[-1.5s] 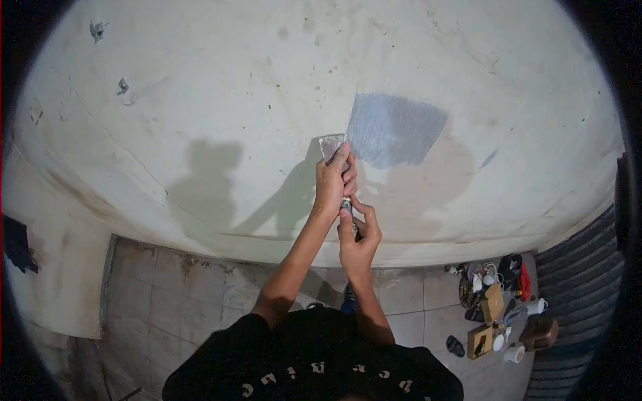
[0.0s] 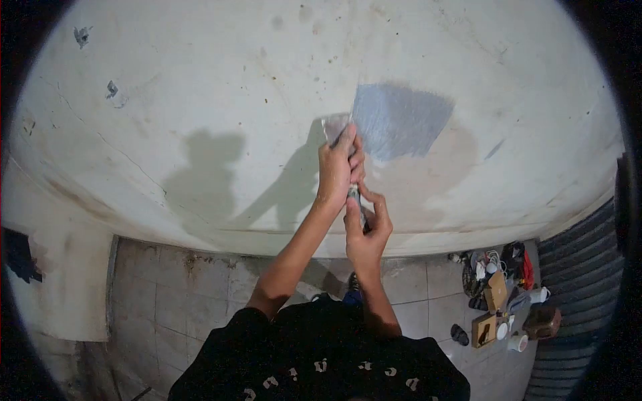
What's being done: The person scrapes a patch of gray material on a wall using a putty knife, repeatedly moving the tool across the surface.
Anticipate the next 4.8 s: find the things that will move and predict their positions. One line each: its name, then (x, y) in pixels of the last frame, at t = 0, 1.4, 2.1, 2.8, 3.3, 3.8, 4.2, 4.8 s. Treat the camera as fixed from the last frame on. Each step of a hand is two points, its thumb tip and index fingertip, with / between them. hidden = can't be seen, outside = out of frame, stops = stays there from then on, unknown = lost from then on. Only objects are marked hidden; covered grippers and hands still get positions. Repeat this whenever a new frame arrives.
metal putty knife with dark handle: (349, 172) (351, 169) (354, 168) (355, 158) (359, 147) (358, 151) (370, 157) (371, 230)
left hand: (352, 123)/(358, 148) (356, 114)/(362, 140) (355, 115)/(362, 139) (356, 107)/(363, 131) (359, 97)/(366, 121) (361, 101)/(367, 127) (378, 98)/(382, 123) (372, 198)/(374, 214)
right hand: (350, 201)/(358, 187) (355, 193)/(362, 179) (357, 197)/(363, 182) (358, 191)/(363, 177) (361, 183)/(367, 169) (360, 187)/(366, 173) (369, 181)/(376, 168) (364, 258)/(377, 243)

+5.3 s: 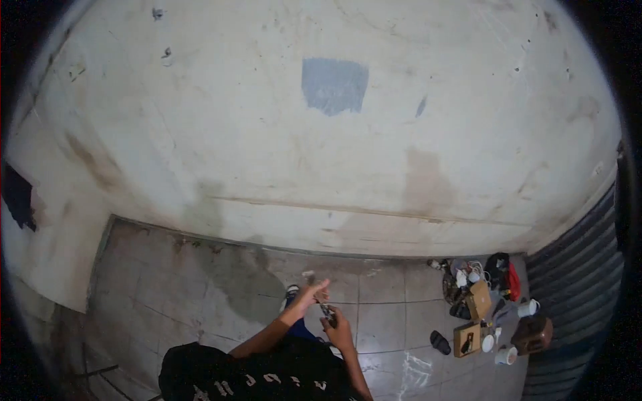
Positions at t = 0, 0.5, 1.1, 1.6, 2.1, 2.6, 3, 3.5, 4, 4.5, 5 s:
metal putty knife with dark handle: (322, 300) (328, 267) (300, 163) (301, 126) (307, 128) (311, 132) (314, 131) (314, 129) (313, 128) (314, 126) (309, 128)
left hand: (324, 280)/(325, 288) (320, 249)/(325, 255) (292, 147)/(295, 152) (300, 103)/(309, 110) (304, 104)/(313, 114) (307, 106)/(316, 118) (307, 108)/(317, 118) (306, 105)/(314, 116) (305, 104)/(312, 118) stops
right hand: (323, 318)/(328, 307) (334, 287)/(336, 276) (299, 182)/(307, 167) (303, 143)/(308, 132) (311, 147)/(315, 137) (316, 149)/(318, 140) (320, 148)/(321, 138) (322, 142)/(321, 134) (319, 139)/(320, 133) (321, 140)/(322, 137) (314, 142)/(315, 136)

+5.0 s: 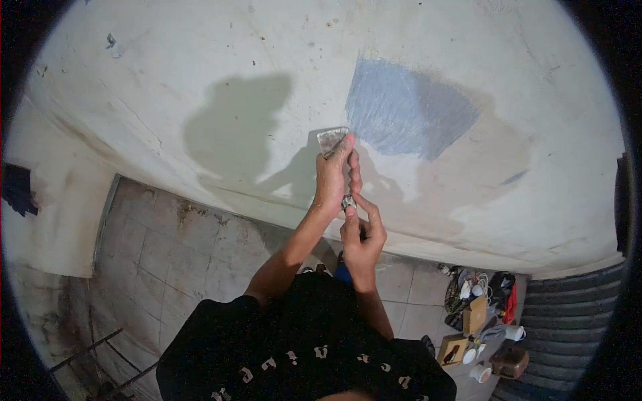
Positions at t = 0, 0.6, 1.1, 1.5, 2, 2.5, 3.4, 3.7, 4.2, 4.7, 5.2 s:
metal putty knife with dark handle: (346, 182) (338, 177) (342, 174) (339, 181) (335, 185) (337, 179) (338, 173) (339, 180) (340, 174) (334, 169) (335, 175)
left hand: (349, 138)/(350, 167) (347, 132)/(347, 163) (352, 128)/(349, 159) (352, 129)/(347, 159) (347, 139)/(344, 168) (351, 132)/(349, 161) (351, 130)/(347, 160) (351, 130)/(348, 160) (353, 131)/(348, 160) (345, 120)/(344, 152) (347, 122)/(343, 155)
right hand: (349, 210)/(353, 195) (341, 208)/(346, 193) (342, 204)/(346, 189) (338, 208)/(345, 191) (335, 211)/(340, 194) (337, 206)/(344, 189) (337, 203)/(343, 187) (337, 207)/(343, 190) (338, 207)/(346, 190) (335, 200)/(342, 182) (334, 201)/(341, 183)

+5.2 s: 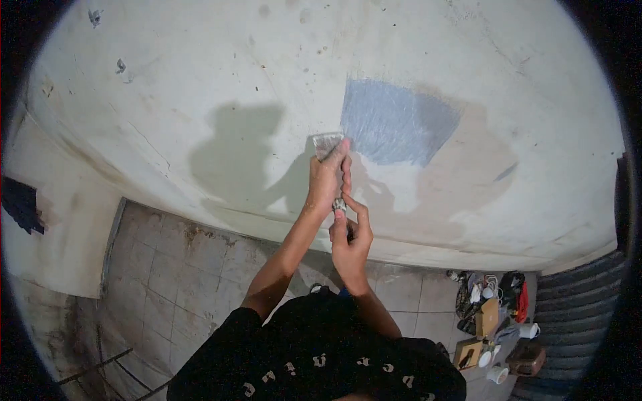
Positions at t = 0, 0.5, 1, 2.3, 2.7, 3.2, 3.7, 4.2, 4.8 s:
metal putty knife with dark handle: (338, 186) (338, 188) (343, 144) (399, 222) (415, 209) (417, 211) (415, 212) (416, 212) (421, 208)
left hand: (345, 138)/(344, 168) (346, 137)/(344, 164) (354, 90)/(353, 126) (404, 195)/(398, 202) (421, 175)/(419, 178) (427, 176)/(430, 196) (425, 173)/(427, 192) (428, 173)/(427, 194) (433, 167)/(432, 189)
right hand: (339, 211)/(344, 194) (340, 209)/(345, 193) (342, 181)/(349, 160) (396, 248)/(397, 235) (412, 235)/(420, 217) (415, 238)/(420, 220) (407, 241)/(418, 223) (409, 239)/(417, 228) (413, 234)/(420, 224)

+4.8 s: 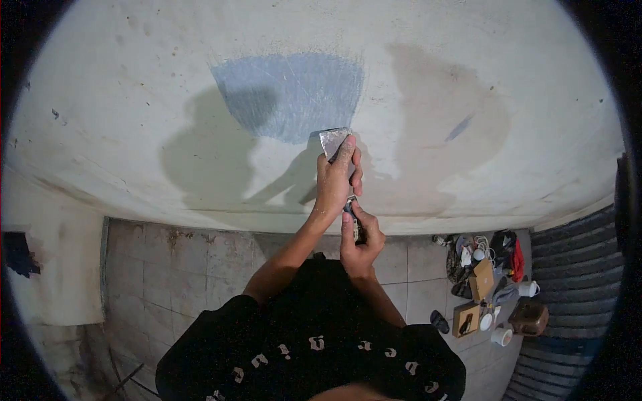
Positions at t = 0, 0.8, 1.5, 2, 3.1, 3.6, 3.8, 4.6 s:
metal putty knife with dark handle: (347, 185) (352, 183) (345, 188) (350, 170) (345, 173) (312, 185) (281, 169) (235, 175)
left hand: (351, 135)/(357, 162) (355, 126)/(361, 156) (351, 137)/(355, 164) (356, 117)/(359, 148) (354, 111)/(357, 143) (299, 128)/(315, 151) (243, 130)/(268, 134) (219, 122)/(243, 142)
right hand: (345, 216)/(353, 204) (349, 212)/(356, 200) (342, 216)/(349, 205) (341, 204)/(350, 193) (339, 202)/(348, 191) (321, 217)/(328, 194) (297, 204)/(294, 183) (241, 209)/(249, 183)

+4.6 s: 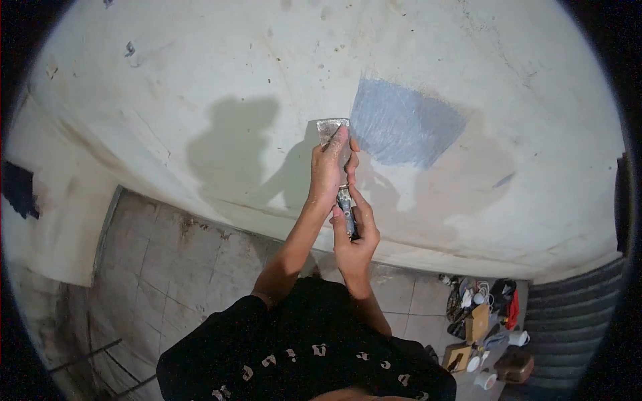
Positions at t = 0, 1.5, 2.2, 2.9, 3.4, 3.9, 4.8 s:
metal putty knife with dark handle: (342, 178) (339, 170) (349, 154) (341, 182) (338, 176) (342, 173) (346, 166)
left hand: (343, 126)/(356, 151) (347, 115)/(354, 145) (354, 95)/(362, 127) (337, 128)/(359, 146) (345, 123)/(360, 145) (349, 121)/(353, 143) (349, 116)/(355, 138)
right hand: (338, 210)/(349, 189) (333, 198)/(346, 183) (339, 186)/(354, 171) (347, 215)/(344, 199) (340, 204)/(333, 194) (340, 204)/(348, 194) (342, 197)/(355, 187)

